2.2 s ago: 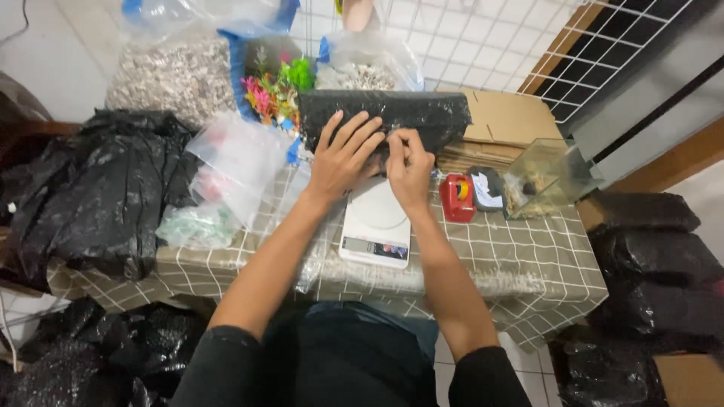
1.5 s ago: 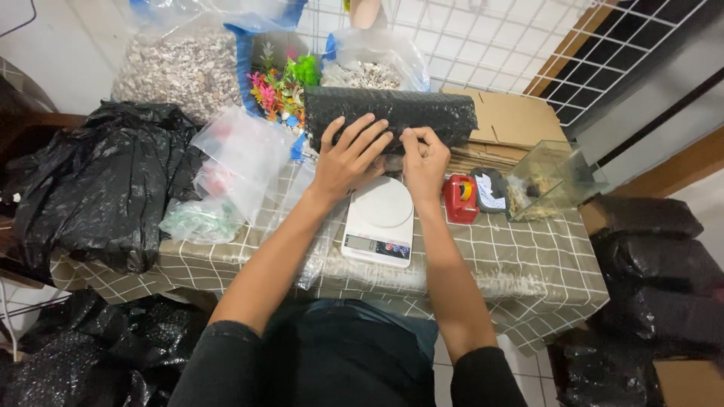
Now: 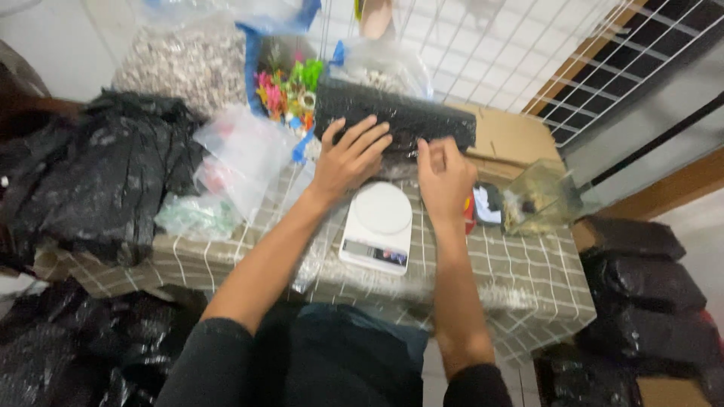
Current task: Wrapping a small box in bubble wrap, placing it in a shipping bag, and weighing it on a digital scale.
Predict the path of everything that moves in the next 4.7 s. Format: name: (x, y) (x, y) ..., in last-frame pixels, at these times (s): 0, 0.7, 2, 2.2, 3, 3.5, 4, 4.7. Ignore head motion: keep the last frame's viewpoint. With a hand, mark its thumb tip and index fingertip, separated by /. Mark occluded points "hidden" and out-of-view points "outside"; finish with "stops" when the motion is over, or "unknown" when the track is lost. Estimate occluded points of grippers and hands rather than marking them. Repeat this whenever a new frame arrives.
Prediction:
black plastic-wrapped package: (396, 121) (401, 133) (389, 121) (397, 110) (439, 128) (437, 131) (418, 122) (609, 140)
left hand: (378, 151)/(393, 137) (344, 136)/(344, 115) (339, 122)/(281, 93) (345, 128)/(290, 101) (390, 170)/(377, 123) (407, 89)/(415, 51) (400, 25)/outside (554, 180)/(540, 121)
right hand: (424, 141)/(428, 153) (479, 148)/(497, 145) (445, 144)/(476, 137) (418, 156)/(423, 134) (450, 158)/(432, 135) (439, 160)/(461, 140) (431, 151)/(443, 124) (588, 199)/(602, 184)

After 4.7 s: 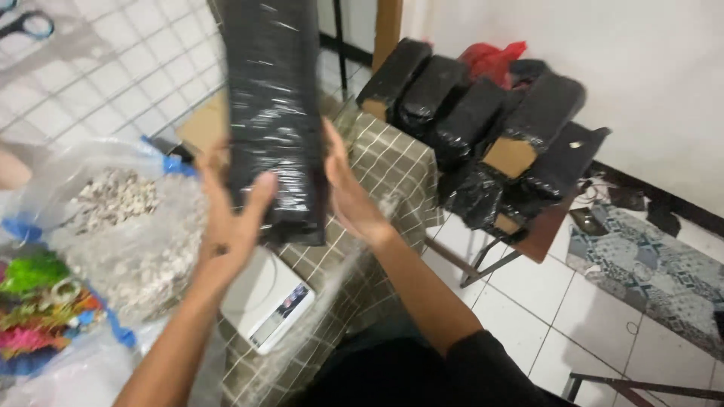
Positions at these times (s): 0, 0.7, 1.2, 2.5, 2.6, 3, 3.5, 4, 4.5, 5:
black plastic-wrapped package: (275, 119) (504, 49) (493, 65) hidden hidden hidden hidden hidden hidden hidden
small clear plastic bag: hidden hidden hidden hidden hidden hidden (115, 353) (103, 356) (93, 276) (139, 270)
flat pack of clear plastic bags: hidden hidden hidden (128, 380) (129, 373) (132, 372) outside outside stops
left hand: (289, 170)/(230, 131) (468, 94)/(440, 71) (431, 99)/(431, 80) (95, 374)/(75, 374) (105, 376)/(55, 388) (108, 381)/(97, 382) (102, 354)/(103, 350) (50, 398)/(33, 397) (110, 291)/(88, 293) (153, 285)/(141, 287)
right hand: (321, 158)/(323, 115) (495, 93)/(523, 73) (456, 105)/(458, 91) (189, 224)/(178, 224) (189, 224)/(178, 224) (182, 241)/(174, 238) (136, 338)/(142, 331) (119, 306)/(115, 315) (114, 272)/(84, 248) (157, 260)/(162, 243)

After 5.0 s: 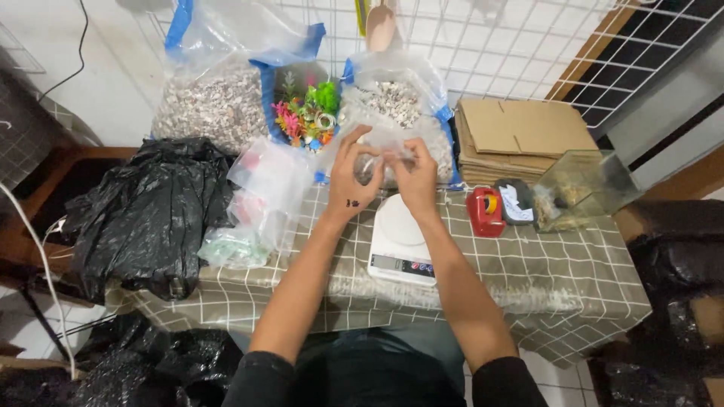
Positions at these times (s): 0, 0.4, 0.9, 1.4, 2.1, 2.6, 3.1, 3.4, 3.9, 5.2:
small clear plastic bag: (379, 147) (354, 142) (354, 129) (368, 139) (380, 147) (368, 133) (379, 145) (376, 149) (374, 149) (383, 145)
left hand: (381, 161)/(378, 155) (380, 155)/(380, 145) (364, 145)/(363, 145) (367, 155)/(367, 151) (387, 181)/(375, 149) (360, 156)/(356, 148) (372, 159)/(365, 148) (364, 151)/(360, 143) (356, 153)/(352, 145) (374, 164)/(382, 157)
right hand: (385, 153)/(399, 148) (372, 166)/(372, 157) (372, 160)/(380, 160) (392, 153)/(400, 155) (396, 148)/(395, 147) (376, 161)/(378, 156) (396, 149)/(401, 142) (381, 154)/(384, 147) (382, 156)/(386, 147) (394, 164)/(389, 160)

